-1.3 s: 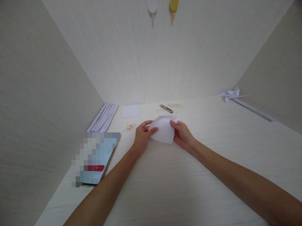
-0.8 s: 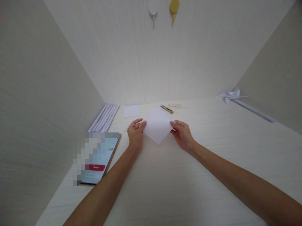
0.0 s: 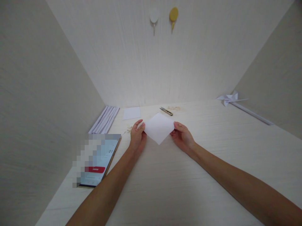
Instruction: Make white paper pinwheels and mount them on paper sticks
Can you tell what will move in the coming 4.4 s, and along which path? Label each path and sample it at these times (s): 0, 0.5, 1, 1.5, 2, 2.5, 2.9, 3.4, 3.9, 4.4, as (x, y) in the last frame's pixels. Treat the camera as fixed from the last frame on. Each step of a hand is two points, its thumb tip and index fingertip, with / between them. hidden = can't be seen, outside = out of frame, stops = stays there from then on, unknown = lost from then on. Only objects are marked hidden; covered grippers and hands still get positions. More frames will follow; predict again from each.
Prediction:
creased white paper square: (159, 128) (158, 127) (154, 124) (149, 122) (147, 121) (148, 123) (156, 122) (159, 122) (150, 119) (141, 116)
small metal thread snips: (167, 111) (167, 111) (167, 111) (165, 111) (167, 107) (169, 124) (175, 123) (177, 123) (171, 125) (164, 131)
left hand: (146, 123)/(141, 120) (153, 125)/(153, 125) (147, 123)/(147, 122) (142, 123)/(141, 121) (142, 122)/(141, 120) (145, 121)/(145, 122) (157, 126)/(158, 128) (160, 130)/(158, 138) (154, 126)/(155, 130) (149, 123)/(149, 124)
right hand: (173, 122)/(176, 128) (172, 123)/(174, 129) (172, 119)/(174, 125) (165, 112)/(165, 115) (168, 110)/(166, 112) (165, 129)/(165, 128) (167, 127)/(171, 131) (168, 127)/(173, 132) (173, 122)/(165, 124) (163, 130)/(159, 133)

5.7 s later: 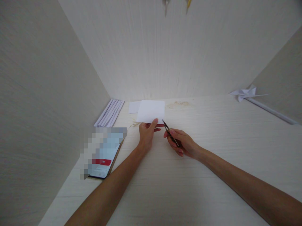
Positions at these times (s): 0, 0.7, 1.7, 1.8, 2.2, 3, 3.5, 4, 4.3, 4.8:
creased white paper square: (151, 112) (152, 112) (153, 112) (152, 112) (152, 112) (152, 112) (154, 113) (156, 115) (157, 114) (155, 116)
left hand: (159, 119)/(158, 120) (159, 119)/(158, 120) (160, 120)/(159, 120) (159, 120)/(158, 120) (159, 120)/(159, 120) (160, 119)/(159, 121) (161, 120)/(160, 121) (164, 123)/(162, 123) (164, 123)/(163, 122) (155, 118)/(153, 115)

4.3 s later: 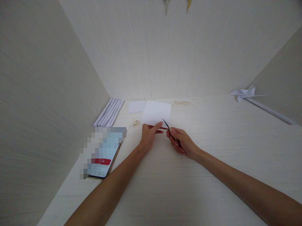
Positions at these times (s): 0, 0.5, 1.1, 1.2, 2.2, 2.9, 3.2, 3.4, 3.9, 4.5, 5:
creased white paper square: (156, 114) (155, 116) (156, 116) (157, 116) (159, 117) (159, 117) (159, 117) (160, 118) (150, 112) (146, 108) (151, 110)
left hand: (164, 123)/(162, 122) (155, 118)/(153, 115) (157, 119)/(152, 117) (157, 119)/(154, 117) (160, 120)/(157, 119) (160, 121)/(157, 119) (159, 121)/(157, 118) (152, 118)/(151, 119) (151, 118)/(146, 118) (157, 118)/(158, 122) (161, 120)/(162, 121)

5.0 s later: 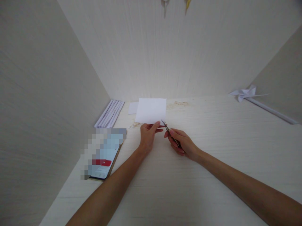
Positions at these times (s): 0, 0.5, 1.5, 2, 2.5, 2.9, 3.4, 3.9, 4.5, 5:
creased white paper square: (151, 111) (152, 110) (152, 111) (155, 112) (157, 113) (156, 114) (156, 115) (157, 116) (159, 117) (161, 118)
left hand: (161, 121)/(162, 122) (161, 122)/(163, 123) (161, 122)/(162, 123) (164, 124)/(164, 125) (165, 125)/(165, 127) (163, 124)/(160, 122) (158, 121)/(155, 119) (159, 121)/(156, 117) (161, 123)/(159, 119) (163, 124)/(161, 121)

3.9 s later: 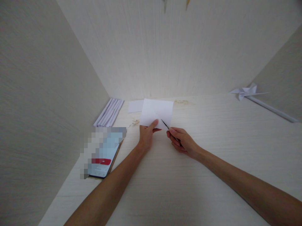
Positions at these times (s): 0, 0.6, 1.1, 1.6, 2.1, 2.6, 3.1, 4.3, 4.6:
creased white paper square: (157, 114) (159, 115) (161, 116) (160, 117) (161, 117) (160, 117) (160, 118) (161, 113) (163, 115)
left hand: (159, 120)/(155, 116) (161, 121)/(159, 117) (163, 122)/(161, 119) (162, 121)/(159, 119) (151, 117)/(147, 118) (149, 117)/(146, 118) (148, 118)/(145, 119) (153, 118)/(149, 121) (153, 119)/(150, 121)
right hand: (168, 129)/(169, 137) (168, 129)/(169, 136) (168, 129)/(171, 136) (168, 129)/(171, 136) (168, 129)/(168, 136) (167, 130)/(167, 137) (166, 130)/(166, 137) (170, 128)/(168, 130) (171, 129)/(171, 130)

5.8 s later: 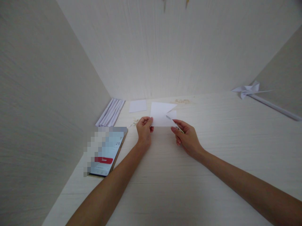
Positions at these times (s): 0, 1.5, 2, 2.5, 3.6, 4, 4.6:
small metal thread snips: (176, 125) (173, 124) (172, 128) (172, 128) (169, 129) stops
right hand: (171, 128)/(171, 122) (172, 129)/(174, 126) (171, 127)/(175, 125) (172, 129)/(178, 127) (171, 131)/(176, 130) stops

